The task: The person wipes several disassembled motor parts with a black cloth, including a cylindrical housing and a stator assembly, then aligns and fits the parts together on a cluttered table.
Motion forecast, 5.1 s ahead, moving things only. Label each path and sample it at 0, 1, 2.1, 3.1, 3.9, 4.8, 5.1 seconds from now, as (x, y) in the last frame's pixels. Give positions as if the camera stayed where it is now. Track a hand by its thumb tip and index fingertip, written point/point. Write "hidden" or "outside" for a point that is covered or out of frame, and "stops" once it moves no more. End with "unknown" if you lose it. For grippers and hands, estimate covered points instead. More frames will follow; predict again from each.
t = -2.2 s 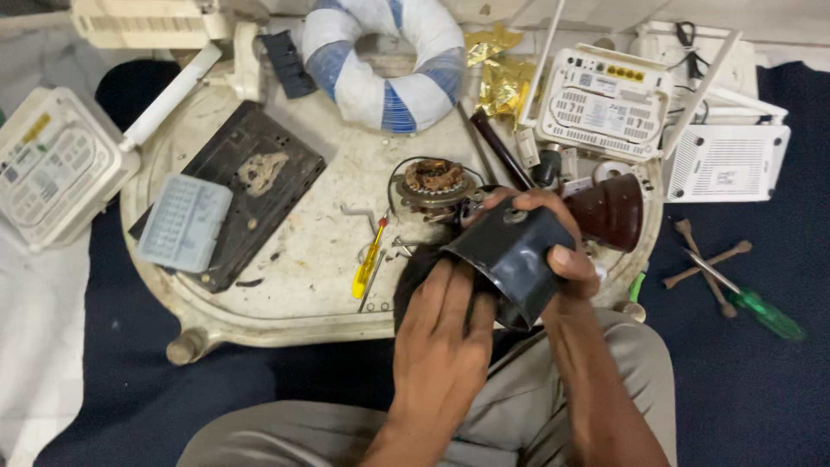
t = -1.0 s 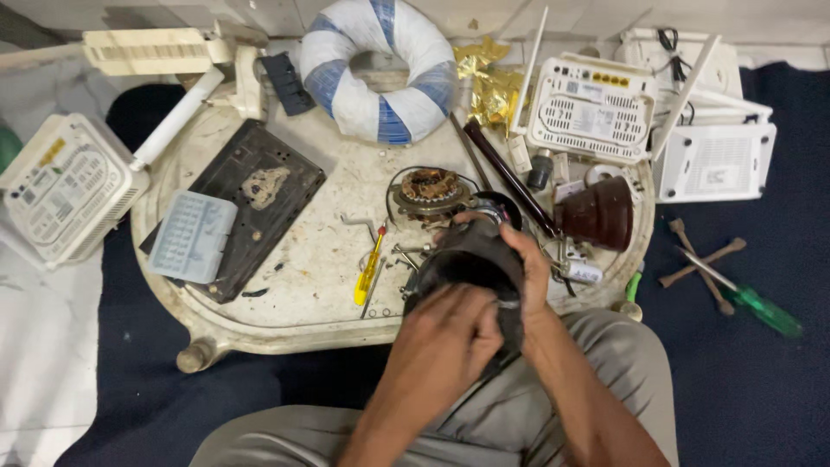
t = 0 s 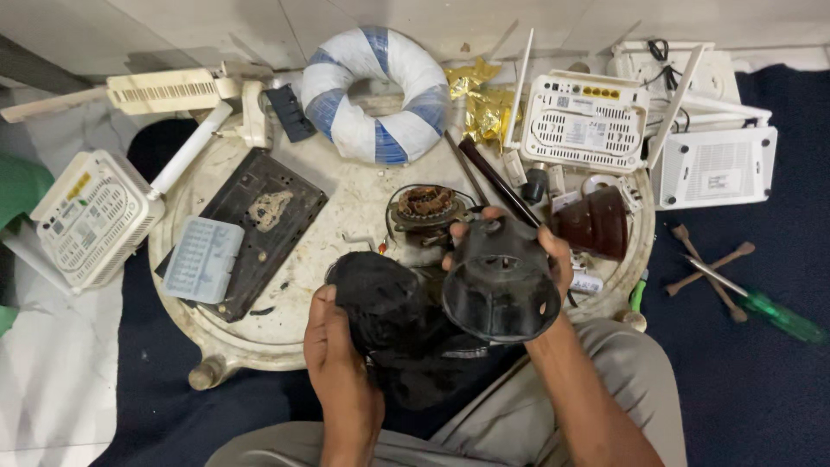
black cylindrical motor housing: (501, 282) (480, 281) (510, 250) (477, 267) (467, 278) (507, 264) (472, 278)
black cloth: (396, 324) (396, 321) (381, 293) (388, 295) (388, 287) (449, 283) (397, 301)
left hand: (333, 309)/(346, 288) (486, 330)/(486, 318) (441, 314)/(453, 281) (469, 306)/(474, 288) (462, 316)/(462, 300) (448, 317)/(449, 277) (463, 305)/(452, 274)
right hand: (547, 232)/(486, 214) (518, 264)/(479, 230) (562, 216)/(525, 193) (496, 246)/(479, 213) (475, 250)/(464, 234) (554, 207)/(493, 202) (504, 243)/(466, 222)

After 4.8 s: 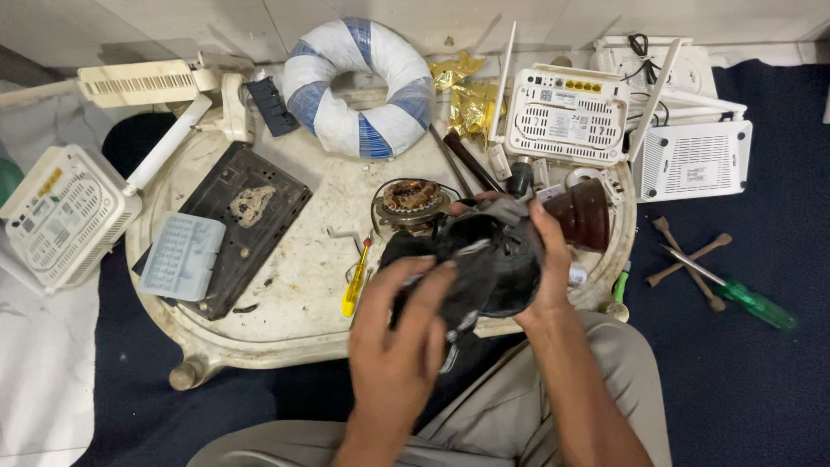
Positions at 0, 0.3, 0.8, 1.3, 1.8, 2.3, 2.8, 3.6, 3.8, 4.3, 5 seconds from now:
black cylindrical motor housing: (494, 259) (459, 273) (453, 292) (456, 297) (445, 299) (457, 253) (444, 268) (447, 251) (448, 251) (437, 261) (426, 240)
black cloth: (434, 279) (384, 299) (400, 322) (415, 344) (428, 363) (364, 299) (377, 279) (361, 297) (388, 283) (352, 270) (344, 255)
left hand: (434, 313)/(433, 273) (451, 301)/(439, 270) (428, 292)/(432, 268) (423, 315)/(424, 269) (427, 322)/(429, 285) (349, 310)/(326, 291) (411, 323)/(422, 278) (337, 293)/(333, 266) (372, 319)/(360, 281) (370, 312)/(385, 264) (401, 281)/(407, 244)
right hand: (539, 201)/(480, 197) (490, 238)/(452, 218) (466, 306)/(466, 244) (472, 318)/(502, 238) (437, 340)/(486, 242) (419, 287)/(486, 213) (430, 297)/(459, 219) (438, 299)/(514, 184) (446, 287)/(502, 182) (434, 314)/(482, 219) (430, 306)/(468, 258)

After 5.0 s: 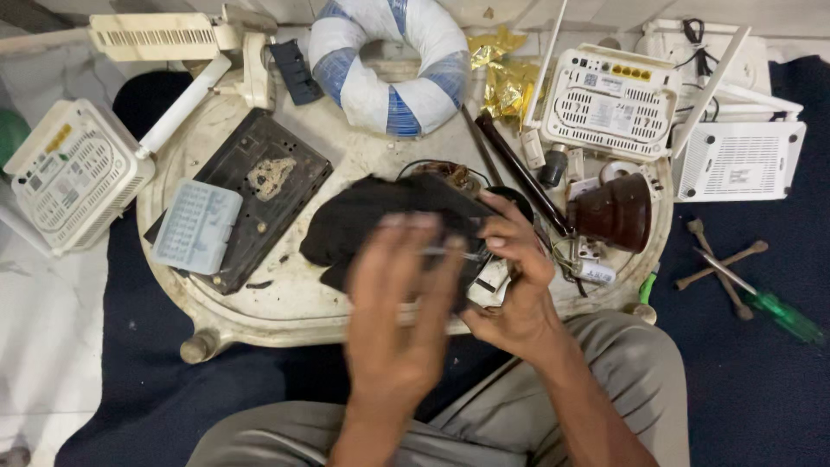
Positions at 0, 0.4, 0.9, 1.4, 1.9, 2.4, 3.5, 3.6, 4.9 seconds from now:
black cylindrical motor housing: (451, 221) (463, 225) (456, 227) (455, 230) (452, 223) (455, 227) (481, 210) (483, 210) (470, 220)
black cloth: (370, 233) (363, 231) (376, 246) (374, 238) (366, 234) (388, 245) (423, 257) (422, 268) (406, 263)
left hand: (427, 265)/(439, 226) (431, 277)/(440, 238) (428, 291)/(454, 250) (404, 280)/(432, 237) (380, 283)/(407, 229) (388, 292)/(380, 226) (457, 305)/(472, 261) (465, 303)/(480, 265) (450, 301)/(467, 266)
right hand: (449, 289)/(499, 244) (454, 280)/(510, 252) (449, 274)/(498, 250) (446, 279)/(504, 247) (445, 274)/(509, 251) (444, 278)/(490, 265) (526, 226)/(528, 194) (520, 226)/(529, 192) (533, 212)/(481, 200)

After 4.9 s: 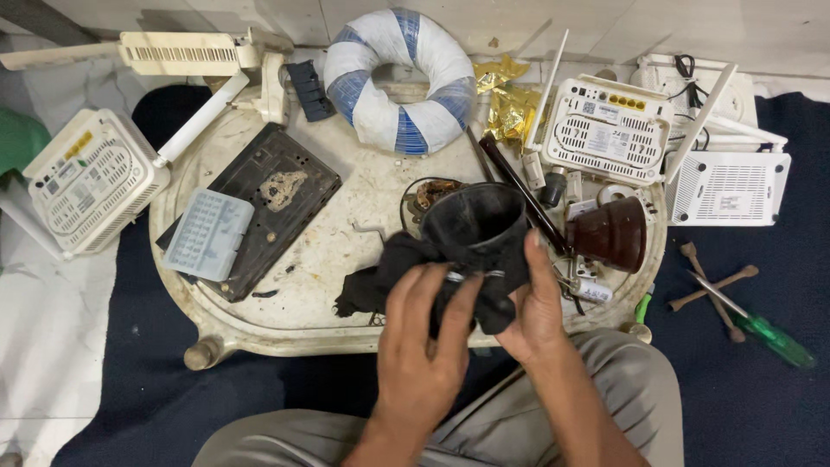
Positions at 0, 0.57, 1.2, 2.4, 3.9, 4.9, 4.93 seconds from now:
black cylindrical motor housing: (476, 236) (480, 240) (477, 237) (513, 252) (493, 250) (487, 225) (486, 224)
black cloth: (415, 275) (415, 268) (408, 272) (427, 272) (398, 286) (422, 267) (419, 266)
left hand: (456, 314)/(474, 279) (439, 310)/(450, 274) (446, 301)/(457, 269) (425, 311)/(427, 258) (411, 327)/(389, 292) (447, 308)/(450, 273) (446, 307)/(448, 270)
right hand: (538, 230)/(486, 218) (541, 227)/(483, 222) (502, 247)/(504, 225) (571, 233)/(498, 228) (539, 229)/(472, 225) stops

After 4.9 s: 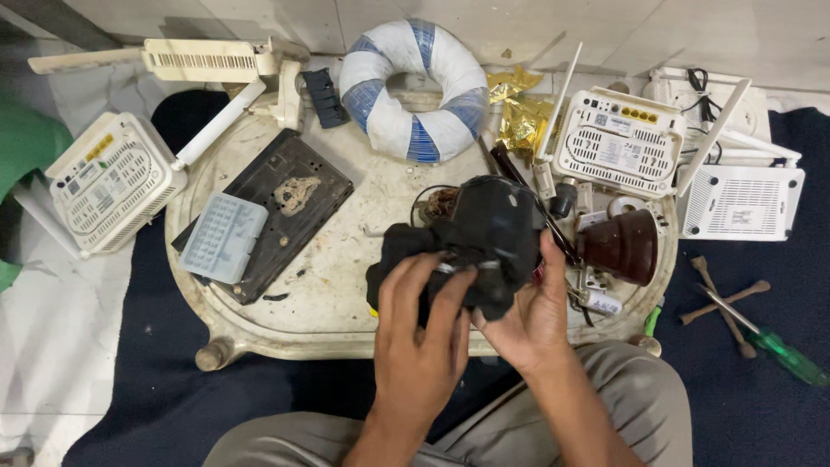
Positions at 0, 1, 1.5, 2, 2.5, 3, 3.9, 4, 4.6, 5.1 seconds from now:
black cylindrical motor housing: (497, 230) (480, 242) (533, 227) (521, 229) (483, 255) (455, 272) (443, 256) (436, 255) (457, 242) (451, 247)
black cloth: (431, 267) (337, 285) (461, 266) (361, 257) (376, 253) (308, 252) (223, 287) (237, 289) (252, 318) (252, 318)
left hand: (456, 308)/(459, 272) (301, 294)/(273, 271) (462, 312)/(396, 250) (341, 279)/(330, 240) (356, 274)/(331, 244) (296, 268)/(271, 242) (231, 299)/(191, 299) (252, 295)/(206, 286) (419, 293)/(388, 244) (452, 303)/(399, 219)
right hand: (552, 236)/(484, 225) (509, 268)/(516, 225) (591, 246)/(525, 213) (576, 240)/(507, 206) (517, 280)/(500, 229) (436, 312)/(496, 251) (448, 296)/(485, 228) (441, 296)/(477, 228) (463, 284)/(499, 219) (496, 291)/(522, 211)

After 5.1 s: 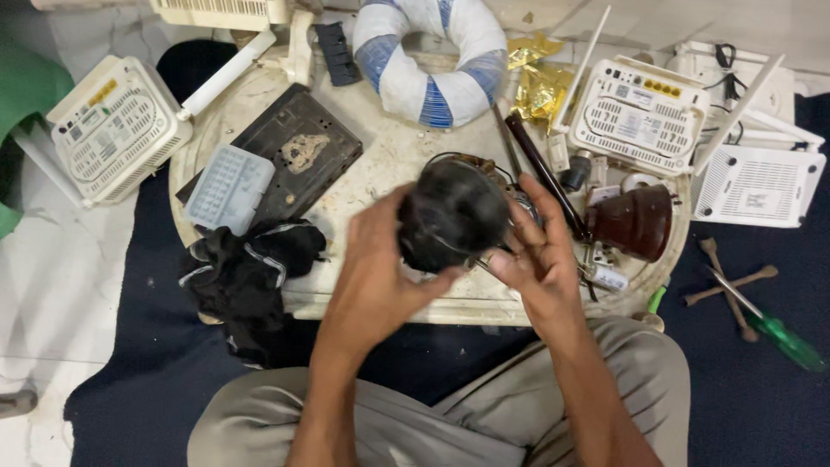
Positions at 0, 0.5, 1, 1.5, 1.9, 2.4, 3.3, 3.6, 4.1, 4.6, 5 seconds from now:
black cylindrical motor housing: (453, 215) (364, 213) (357, 218) (341, 214) stops
metal stator with copper windings: (477, 169) (477, 169) (477, 169) (477, 169) (477, 169) (467, 180) (480, 188) (469, 189) (446, 200) stops
metal rotor with shaft: hidden (466, 257) (477, 259) (478, 258) (478, 264) (484, 261) (407, 211) (418, 205) (437, 199) (428, 199) (426, 199)
left hand: (450, 273)/(400, 185) (392, 252)/(322, 215) (369, 268)/(292, 222) (444, 248)/(453, 221) (454, 271)/(462, 255) (472, 266)/(472, 255) (395, 225)/(378, 210) (395, 226)/(377, 208) (426, 220)/(409, 202) (415, 215)/(401, 205) (416, 214)/(401, 205)
right hand: (496, 262)/(526, 182) (472, 279)/(484, 252) (484, 279)/(499, 264) (533, 222)/(539, 209) (522, 218)/(533, 197) (506, 207)/(511, 183) (531, 181)/(526, 177) (524, 181)/(513, 175) (503, 197)/(492, 186) (497, 200)/(488, 189) (496, 200)/(484, 192)

